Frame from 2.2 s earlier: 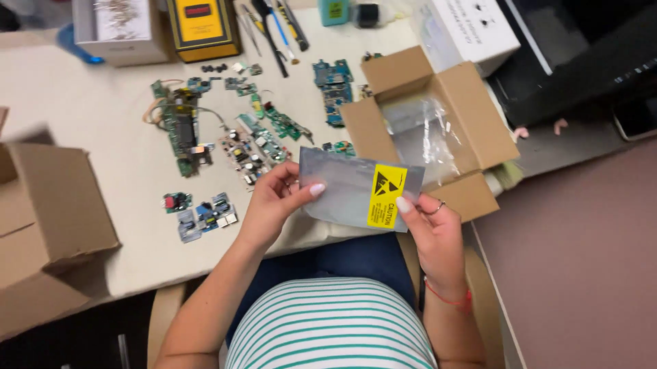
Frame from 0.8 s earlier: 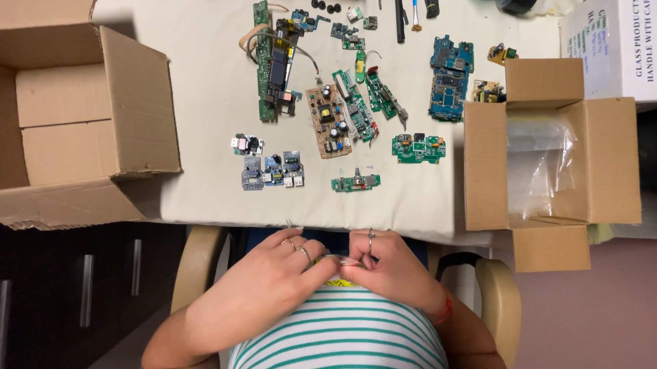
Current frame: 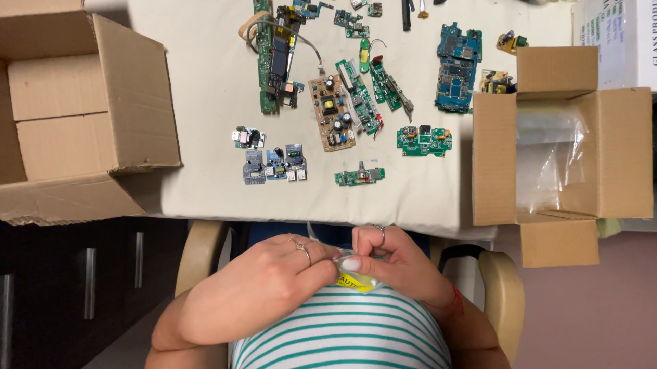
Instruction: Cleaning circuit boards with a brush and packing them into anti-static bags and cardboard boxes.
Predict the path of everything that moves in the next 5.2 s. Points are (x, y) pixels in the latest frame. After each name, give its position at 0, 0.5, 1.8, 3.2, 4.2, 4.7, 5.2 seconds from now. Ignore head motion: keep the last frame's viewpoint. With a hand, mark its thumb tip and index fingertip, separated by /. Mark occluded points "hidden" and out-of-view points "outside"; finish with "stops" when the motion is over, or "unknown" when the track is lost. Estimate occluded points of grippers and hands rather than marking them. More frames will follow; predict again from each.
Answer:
silver anti-static bag with yellow caution label: (349, 273) (345, 266) (327, 225) (324, 183) (334, 183) (329, 185) (327, 190)
narrow green circuit board with metal knob: (360, 176) (360, 176) (360, 176) (385, 188) (426, 153) (405, 167) (398, 176)
left hand: (325, 278)/(325, 279) (324, 280)/(343, 272) (321, 233)/(356, 185) (336, 217)/(318, 135) (330, 185)/(322, 153) (325, 189)/(315, 160) (326, 194)/(319, 166)
right hand: (349, 260)/(370, 270) (352, 256)/(367, 264) (353, 241)/(348, 217) (375, 192)/(382, 182) (425, 165)/(445, 152) (426, 173)/(437, 144) (411, 179)/(421, 145)

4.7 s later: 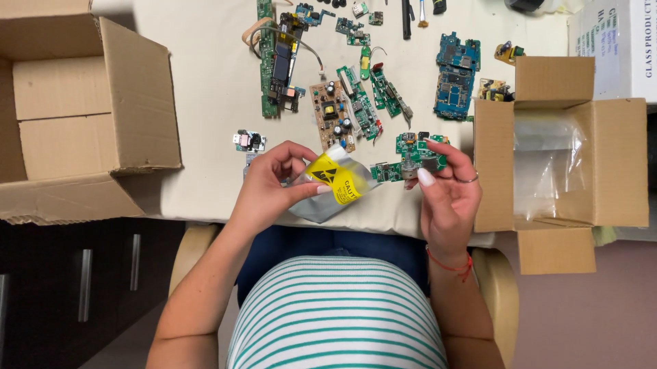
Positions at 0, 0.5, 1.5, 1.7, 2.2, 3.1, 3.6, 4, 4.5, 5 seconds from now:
silver anti-static bag with yellow caution label: (328, 187) (327, 192) (335, 212) (336, 206) (334, 210) (327, 217) (328, 214) (328, 205) (345, 203) (351, 177)
narrow green circuit board with metal knob: (404, 169) (397, 178) (380, 183) (376, 183) (378, 195) (375, 196) (372, 197) (359, 204) (352, 195) hidden
left hand: (324, 191)/(315, 161) (326, 195)/(319, 168) (339, 208)/(338, 182) (336, 202)/(335, 185) (333, 201)/(337, 192) (336, 208)/(348, 202) (332, 197)/(344, 185) (326, 185)/(335, 184) (324, 187)/(331, 178) (344, 204)/(343, 159)
right hand: (424, 176)/(436, 147) (410, 181)/(420, 148) (388, 189)/(396, 160) (392, 186)/(390, 166) (401, 193)/(386, 179) (385, 188)/(379, 168) (372, 203)/(370, 187) (358, 224)/(366, 192) (368, 220)/(363, 222) (396, 178)/(397, 181)

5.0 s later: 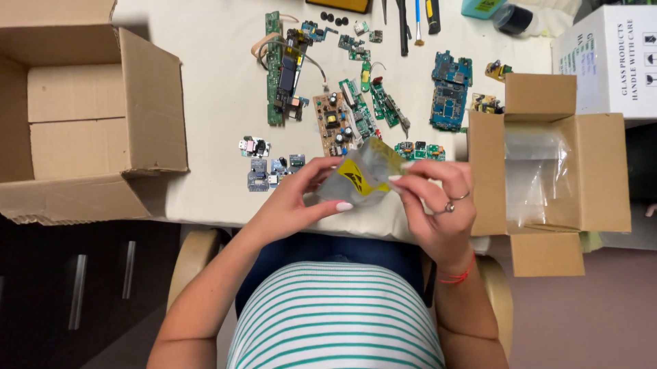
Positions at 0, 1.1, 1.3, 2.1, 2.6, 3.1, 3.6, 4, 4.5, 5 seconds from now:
silver anti-static bag with yellow caution label: (354, 179) (336, 189) (321, 174) (249, 67) (194, 3) (205, 5) outside outside outside outside
narrow green circuit board with metal knob: hidden (332, 200) (312, 190) (245, 92) (193, 23) (204, 25) outside outside (244, 5) (223, 20)
large empty cardboard box with torn flap: (78, 121) (78, 121) (78, 121) (78, 121) (78, 121) (67, 106) (56, 24) outside outside outside
left hand: (346, 206)/(345, 163) (318, 175)/(321, 169) (295, 156)/(300, 153) (102, 109)/(136, 122) (39, 122)/(79, 137) (148, 140)/(134, 124) (144, 66)/(132, 47) outside (178, 10)/outside outside
right hand: (397, 180)/(398, 182) (358, 174)/(366, 165) (353, 152)/(367, 137) (253, 31)/(259, 37) outside outside outside outside outside outside

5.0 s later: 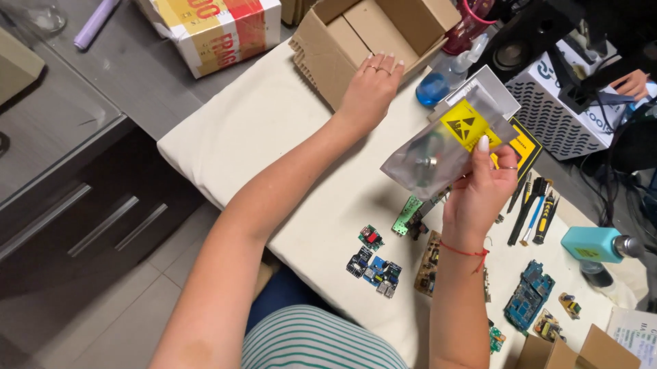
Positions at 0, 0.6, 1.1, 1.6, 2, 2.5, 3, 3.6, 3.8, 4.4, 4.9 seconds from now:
silver anti-static bag with yellow caution label: (449, 146) (239, 148) (220, 139) stops
narrow green circuit board with metal knob: (430, 161) (249, 160) (236, 146) stops
large empty cardboard box with torn flap: (372, 36) (360, 70) stops
left hand: (383, 87)/(396, 67) (196, 131)/(203, 135) (178, 137)/(179, 141) (279, 181)/(275, 166) (418, 290)/(424, 283) (450, 365)/(458, 364) (449, 367)/(457, 366) outside/(454, 367) (444, 365)/(449, 363) stops
right hand: (486, 142)/(489, 153) (232, 125)/(234, 121) (218, 111)/(225, 108) (333, 210)/(333, 205) outside/(458, 368) outside outside outside outside outside outside

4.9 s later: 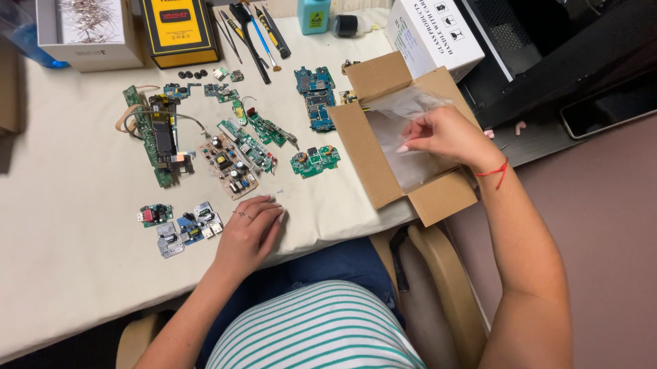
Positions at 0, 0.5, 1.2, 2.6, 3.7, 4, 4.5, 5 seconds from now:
small cardboard box of plastic bags: (409, 138) (407, 137) (398, 147) stops
small dark blue circuit board with USB ports: (208, 219) (208, 219) (208, 219) (208, 219) (206, 222) (220, 223) (227, 217) (155, 128)
small clear plastic bag: hidden hidden (406, 145) (281, 272) outside (24, 226) (58, 218) (54, 209)
bunch of clear plastic bags: (408, 111) (406, 105) (408, 97) (393, 112) stops
left hand: (280, 218)/(282, 212) (402, 237)/(399, 182) (422, 156)/(390, 143) (279, 298)/(282, 280) outside (19, 221)/outside (53, 218)/(36, 226) (53, 222)/(32, 233)
right hand: (402, 149)/(405, 145) (420, 124)/(415, 121) (440, 98)/(434, 97) (307, 265)/(297, 267) (206, 241)/(189, 204) (212, 244)/(208, 212) (216, 229)/(217, 215) (129, 144)/(130, 112)

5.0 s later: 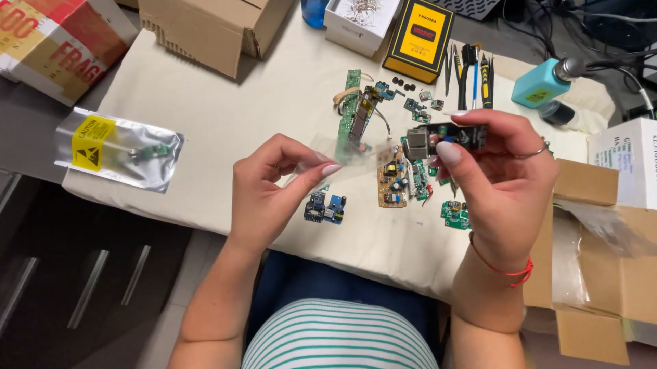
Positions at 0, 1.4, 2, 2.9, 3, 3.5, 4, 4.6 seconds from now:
small dark blue circuit board with USB ports: (447, 139) (374, 170) (375, 175) (380, 172) (380, 173) (392, 181) (400, 183) (401, 181)
small clear plastic bag: (344, 159) (341, 167) (345, 169) (351, 165) (352, 165) (360, 168) stops
left hand: (334, 167)/(318, 168) (345, 170)/(346, 165) (345, 163)/(345, 161) (337, 154)/(348, 155) (337, 157)/(351, 156) (355, 178)/(350, 136) (308, 136)/(311, 141) (317, 140)/(314, 147)
right hand: (440, 147)/(459, 124) (399, 163)/(388, 152) (390, 164)/(391, 165) (374, 195)/(382, 160) (377, 194)/(381, 162) (409, 185)/(390, 177) (415, 192)/(399, 185) (414, 196)/(406, 185)

